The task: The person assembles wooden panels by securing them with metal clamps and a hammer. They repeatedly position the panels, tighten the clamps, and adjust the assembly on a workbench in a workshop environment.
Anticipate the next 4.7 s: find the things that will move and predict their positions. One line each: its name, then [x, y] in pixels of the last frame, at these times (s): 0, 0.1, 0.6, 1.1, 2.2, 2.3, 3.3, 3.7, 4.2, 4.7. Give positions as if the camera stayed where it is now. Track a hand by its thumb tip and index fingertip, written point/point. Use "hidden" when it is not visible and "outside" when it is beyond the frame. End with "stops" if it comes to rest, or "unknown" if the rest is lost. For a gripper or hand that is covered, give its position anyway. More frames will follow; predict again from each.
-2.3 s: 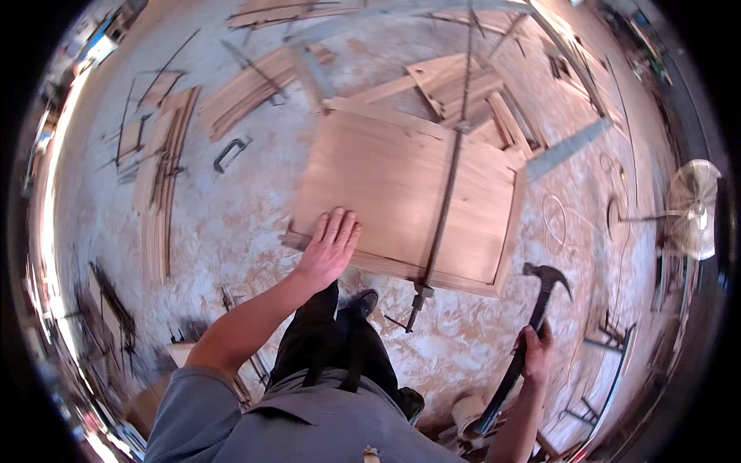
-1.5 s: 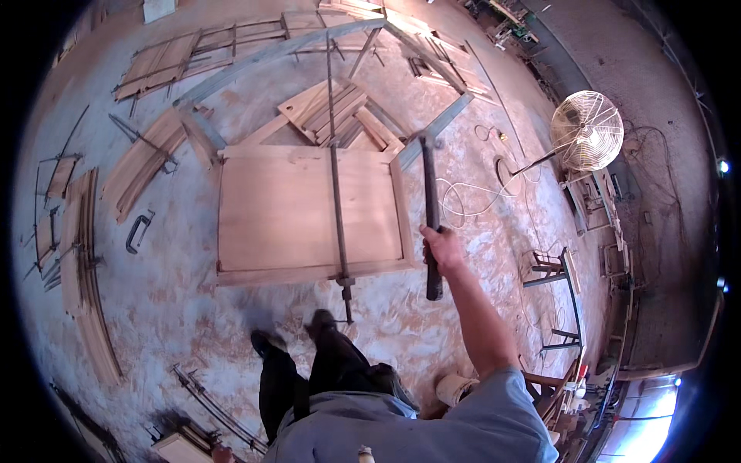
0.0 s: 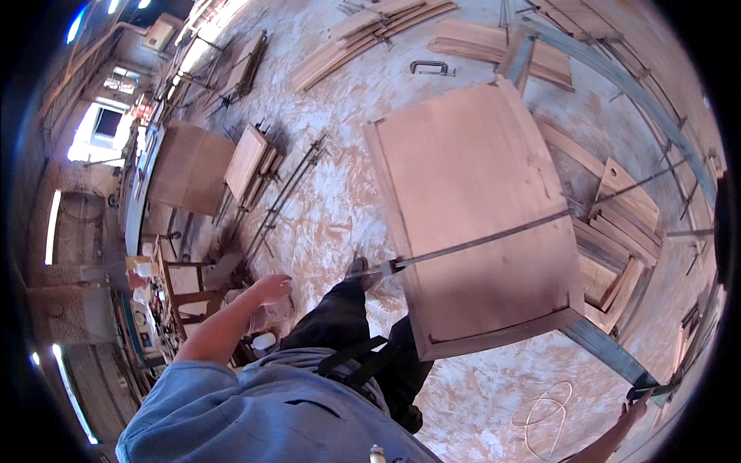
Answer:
long metal bar clamp: [286, 198] [286, 198] [286, 198] [286, 198] [295, 222] [292, 221] [385, 203] [410, 208] [414, 231] [411, 233]
left hand: [287, 289]/[290, 281] [287, 297]/[290, 288] [272, 270]/[275, 264] [267, 218]/[275, 222] [253, 211]/[258, 210] [248, 208]/[253, 206] [357, 190]/[362, 182] [396, 193]/[399, 195] [402, 186]/[404, 186] [398, 182]/[401, 182]
right hand: [654, 387]/[640, 394] [665, 386]/[658, 388] [596, 288]/[630, 249] [336, 259]/[349, 260] [263, 182]/[267, 161] [264, 187]/[267, 164] [382, 370]/[405, 365] [419, 370]/[438, 365] [429, 361]/[448, 357] [426, 393]/[452, 390]

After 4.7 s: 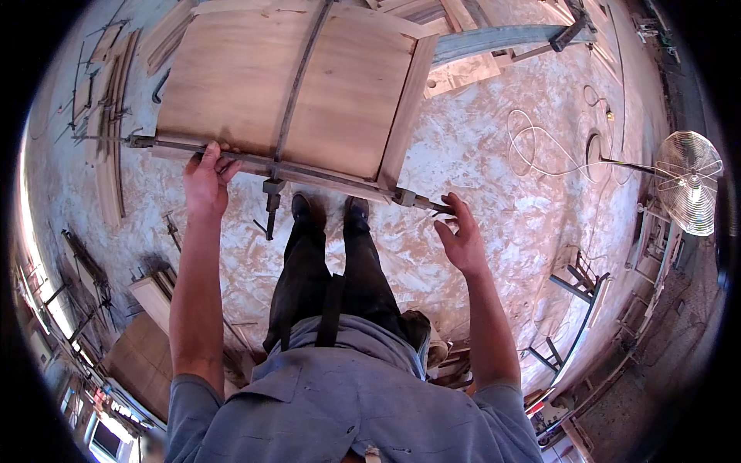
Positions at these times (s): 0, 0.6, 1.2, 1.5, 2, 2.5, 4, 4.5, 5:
long metal bar clamp: [278, 167] [274, 166] [263, 159] [266, 163] [283, 171] [281, 172] [284, 181] [279, 164] [225, 115]
left hand: [213, 144]/[217, 143] [219, 144]/[222, 142] [218, 144]/[222, 144] [218, 147]/[223, 146] [207, 150]/[213, 149] [206, 152]/[212, 146] [223, 156]/[233, 157] [240, 145]/[247, 147] [246, 279]/[244, 273]
right hand: [438, 222]/[449, 195] [450, 214]/[450, 202] [453, 203]/[446, 197] [454, 206]/[448, 200] [475, 228]/[478, 203] [442, 213]/[444, 192] [455, 177]/[449, 204] [494, 166]/[490, 163] [270, 273]/[262, 264]

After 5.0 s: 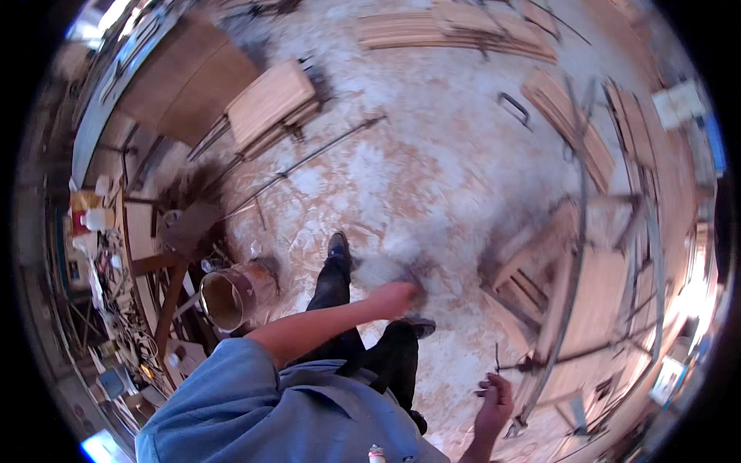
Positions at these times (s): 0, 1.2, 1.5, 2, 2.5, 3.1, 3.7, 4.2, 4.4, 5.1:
long metal bar clamp: [303, 161] [326, 164] [333, 165] [316, 151] [497, 307] [593, 358] [604, 316] [595, 333] stops
left hand: [404, 299]/[407, 293] [303, 170]/[308, 169] [299, 170]/[301, 169] [254, 113]/[259, 118] [525, 168]/[527, 170] [622, 320]/[621, 322] [620, 280]/[619, 285] stops
right hand: [490, 388]/[491, 376] [433, 277]/[434, 286] [427, 192]/[439, 179] [387, 224]/[412, 188] [467, 419]/[497, 411] [534, 436]/[546, 432] [559, 400]/[568, 395] stops

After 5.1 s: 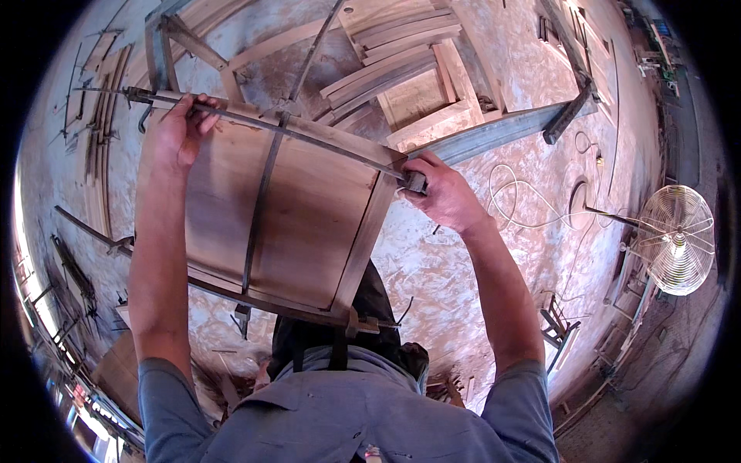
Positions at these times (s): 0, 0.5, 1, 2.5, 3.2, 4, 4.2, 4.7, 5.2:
long metal bar clamp: [280, 130] [276, 122] [271, 119] [304, 139] stops
left hand: [189, 95]/[202, 94] [210, 96]/[225, 100] [211, 97]/[225, 98] [196, 100]/[209, 101] [195, 100]/[207, 103] [202, 101]/[214, 105] [204, 100]/[216, 105] [208, 100]/[219, 104] [209, 96]/[220, 101]
right hand: [407, 194]/[409, 171] [408, 189]/[411, 167] [407, 188]/[413, 165] [470, 191]/[460, 192] [443, 206]/[451, 192] [445, 207]/[436, 211] [453, 199]/[435, 218] [449, 220]/[450, 208] [438, 242]/[447, 239]

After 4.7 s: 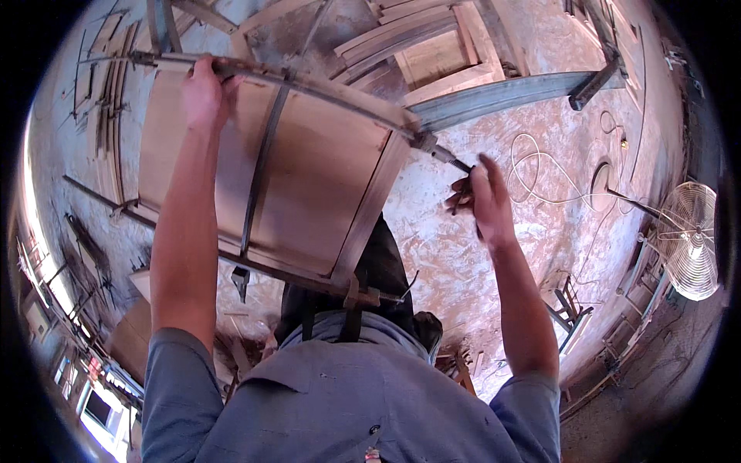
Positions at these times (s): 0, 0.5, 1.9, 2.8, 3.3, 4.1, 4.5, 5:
black claw hammer: [594, 86] [594, 86] [594, 86] [600, 93] [629, 202] [362, 351] [344, 350] [294, 334]
long metal bar clamp: [304, 89] [304, 87] [307, 85] [264, 31] stops
left hand: [210, 56]/[223, 60] [212, 52]/[224, 56] [211, 55]/[219, 57] [209, 272]/[200, 253] [174, 270]/[166, 254] [180, 267]/[177, 253] [241, 281]/[246, 267] [256, 297]/[260, 269]
right hand: [465, 180]/[468, 167] [453, 203]/[463, 200] [490, 173]/[481, 163] [584, 85]/[581, 91] [609, 219]/[593, 213] [373, 339]/[367, 345] [365, 339]/[359, 342] [324, 328]/[316, 332]

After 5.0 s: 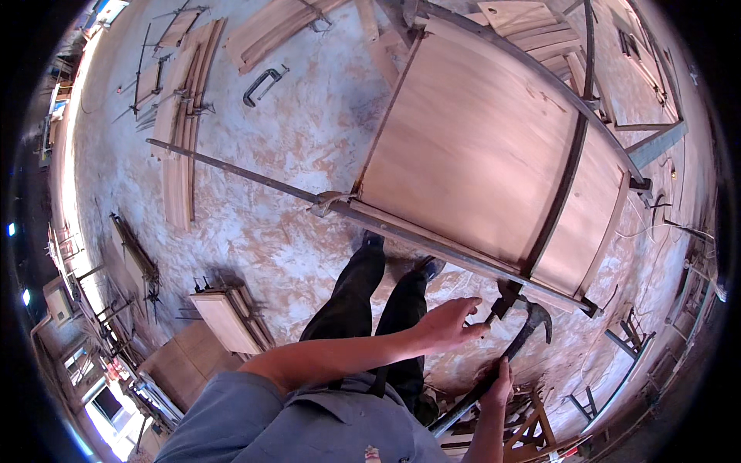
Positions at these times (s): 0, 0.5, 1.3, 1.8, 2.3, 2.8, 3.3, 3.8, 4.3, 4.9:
black claw hammer: [500, 366] [504, 342] [519, 317] [495, 314] [486, 314] [490, 313] [486, 314] [482, 320] [494, 313] [512, 354]
left hand: [484, 329]/[477, 299] [475, 283]/[479, 276] [404, 221]/[411, 222] [410, 229]/[420, 222] [408, 234]/[422, 227] [420, 237]/[416, 232] [411, 236]/[421, 230] [416, 231]/[424, 228] [415, 238]/[420, 232] [429, 235]/[421, 241]
right hand: [507, 358]/[496, 364] [501, 334]/[490, 340] [498, 301]/[491, 308] [475, 296]/[469, 299] [486, 292]/[478, 294] [493, 289]/[481, 297] [489, 293]/[477, 297] [472, 296]/[468, 298] [474, 295]/[476, 294] [505, 351]/[502, 361]

